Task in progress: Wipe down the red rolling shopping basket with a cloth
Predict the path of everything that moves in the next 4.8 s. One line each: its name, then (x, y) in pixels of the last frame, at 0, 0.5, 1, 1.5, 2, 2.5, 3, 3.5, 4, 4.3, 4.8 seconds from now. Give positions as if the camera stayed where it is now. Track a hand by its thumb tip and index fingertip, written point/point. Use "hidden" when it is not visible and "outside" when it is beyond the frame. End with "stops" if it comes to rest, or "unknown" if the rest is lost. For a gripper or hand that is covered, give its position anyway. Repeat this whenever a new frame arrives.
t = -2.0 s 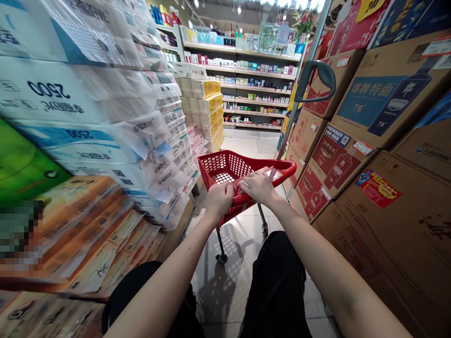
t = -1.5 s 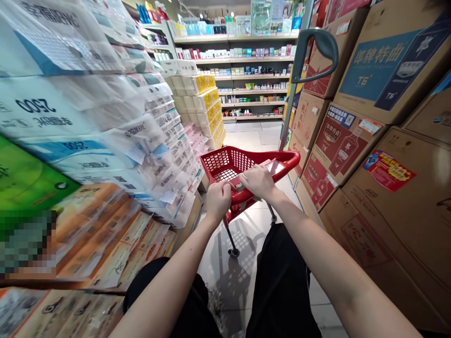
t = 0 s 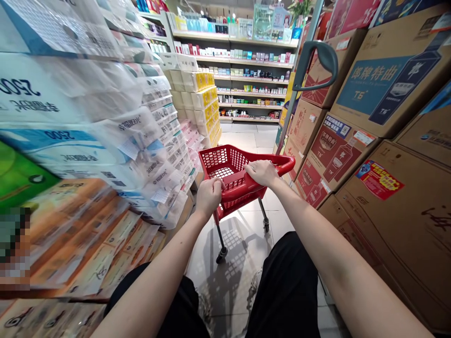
white cloth: (258, 166) (253, 171) (261, 167) (266, 167) (260, 165) (258, 166) (259, 165) (256, 159) (257, 158) (262, 158) (245, 163)
left hand: (218, 183)/(225, 191) (214, 184)/(220, 192) (214, 183)/(220, 191) (216, 182)/(222, 189) (218, 183)/(224, 191) (215, 183)/(223, 189) (213, 178)/(219, 186) (218, 173)/(223, 181) stops
right hand: (246, 165)/(252, 175) (248, 166)/(250, 173) (259, 165)/(258, 169) (259, 170)/(255, 166) (258, 162)/(259, 169) (256, 160)/(257, 168) (242, 167)/(241, 169) (244, 161)/(244, 164) (251, 162)/(247, 160) (255, 161)/(254, 156) (236, 178)/(232, 168)

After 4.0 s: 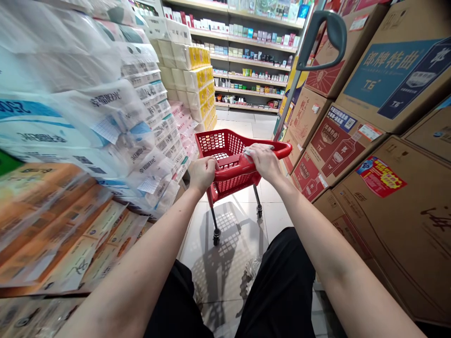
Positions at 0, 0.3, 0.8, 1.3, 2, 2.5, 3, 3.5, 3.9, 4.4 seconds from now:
white cloth: (258, 148) (263, 148) (245, 154) (233, 160) (264, 146) (259, 147) (256, 149) (252, 155) (239, 160) (252, 157)
right hand: (252, 153)/(246, 150) (256, 152)/(254, 146) (234, 170)/(229, 159) (223, 178)/(217, 164) (267, 154)/(264, 147) (261, 152)/(256, 145) (258, 149)/(253, 147) (251, 148)/(251, 154) (239, 150)/(242, 160) (245, 153)/(246, 160)

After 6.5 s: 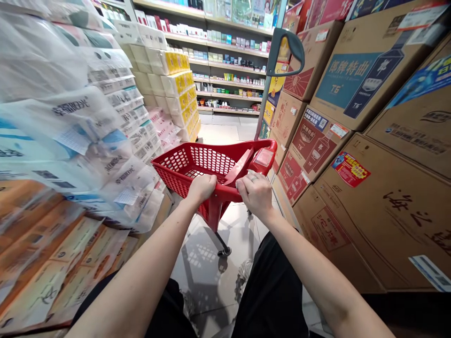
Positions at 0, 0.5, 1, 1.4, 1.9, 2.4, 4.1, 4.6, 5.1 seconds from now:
red rolling shopping basket: (215, 175) (209, 174) (195, 175) (202, 174) (201, 184) (201, 186) (197, 185) (197, 187) (198, 183)
white cloth: (247, 178) (243, 172) (227, 177) (235, 176) (242, 176) (247, 179) (240, 167) (239, 150) (243, 166)
right hand: (239, 182)/(241, 185) (225, 177)/(231, 180) (219, 183)/(224, 183) (224, 181)/(226, 183) (237, 180)/(242, 183) (245, 173)/(250, 179) (237, 172)/(242, 159) (234, 154)/(239, 147) (242, 171)/(245, 167)

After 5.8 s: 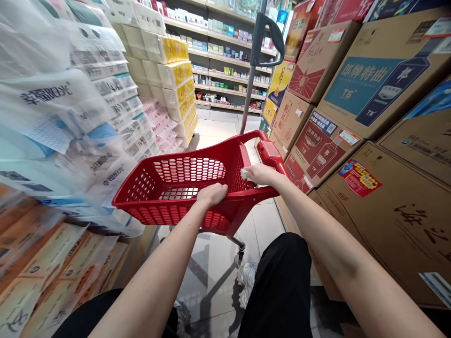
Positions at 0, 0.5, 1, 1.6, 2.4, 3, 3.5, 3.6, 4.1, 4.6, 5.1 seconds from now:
red rolling shopping basket: (197, 188) (192, 188) (193, 188) (196, 189) (197, 189) (197, 189) (204, 189) (206, 189) stops
white cloth: (245, 174) (261, 180) (269, 180) (254, 187) (244, 188) (240, 185) (233, 190) (235, 190) (224, 192) (245, 183) (227, 190)
left hand: (225, 186)/(222, 195) (223, 184)/(220, 192) (223, 184)/(221, 191) (208, 187)/(204, 199) unknown
right hand: (247, 175)/(246, 176) (257, 185)/(256, 177) (270, 185)/(268, 173) (256, 192)/(251, 179) (247, 199)/(242, 182) (243, 186)/(240, 182) (239, 190)/(237, 188) (241, 188)/(241, 188) (233, 190)/(231, 189) (251, 182)/(250, 181) (234, 189)/(228, 186)

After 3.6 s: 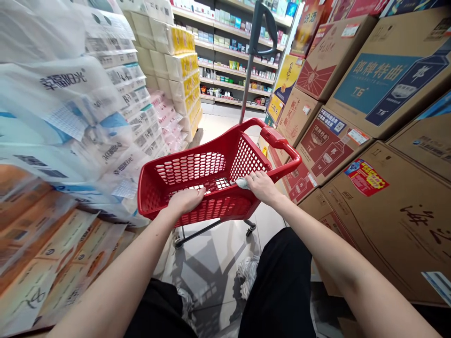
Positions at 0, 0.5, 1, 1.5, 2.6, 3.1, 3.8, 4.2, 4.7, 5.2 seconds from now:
red rolling shopping basket: (213, 181) (212, 179) (215, 179) (215, 179) (214, 179) (216, 176) (218, 179) (222, 179) (227, 183) (224, 185)
white cloth: (242, 183) (232, 185) (253, 176) (234, 183) (258, 174) (259, 171) (227, 187) (244, 180) (232, 189) (230, 192)
left hand: (205, 188)/(199, 198) (204, 187)/(201, 196) (207, 188)/(202, 197) (206, 188)/(203, 196) (206, 188)/(203, 196) (201, 188)/(194, 199) (202, 193)/(196, 205) (208, 192)/(203, 203) (137, 229)/(142, 214) unknown
right hand: (250, 182)/(248, 181) (241, 183)/(238, 182) (259, 176)/(258, 175) (242, 182)/(236, 179) (263, 174)/(261, 173) (262, 173)/(259, 170) (232, 188)/(229, 186) (247, 182)/(245, 180) (237, 191)/(235, 189) (236, 193)/(231, 191)

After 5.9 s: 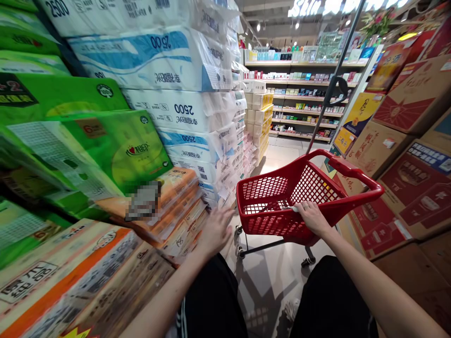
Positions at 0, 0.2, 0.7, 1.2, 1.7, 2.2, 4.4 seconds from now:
red rolling shopping basket: (294, 201) (294, 201) (301, 202) (299, 201) (297, 201) (297, 196) (292, 192)
white cloth: (296, 208) (298, 210) (277, 219) (292, 214) (311, 207) (292, 208) (290, 207)
left hand: (230, 225)/(234, 211) (262, 223)/(262, 214) (274, 229)/(271, 225) (271, 231)/(271, 212) (270, 226)/(271, 208) (277, 223)/(276, 205) (278, 205)/(279, 200)
right hand: (302, 211)/(296, 207) (305, 213)/(298, 209) (283, 222)/(278, 217) (296, 216)/(293, 213) (316, 210)/(312, 207) (297, 211)/(292, 206) (294, 210)/(291, 203)

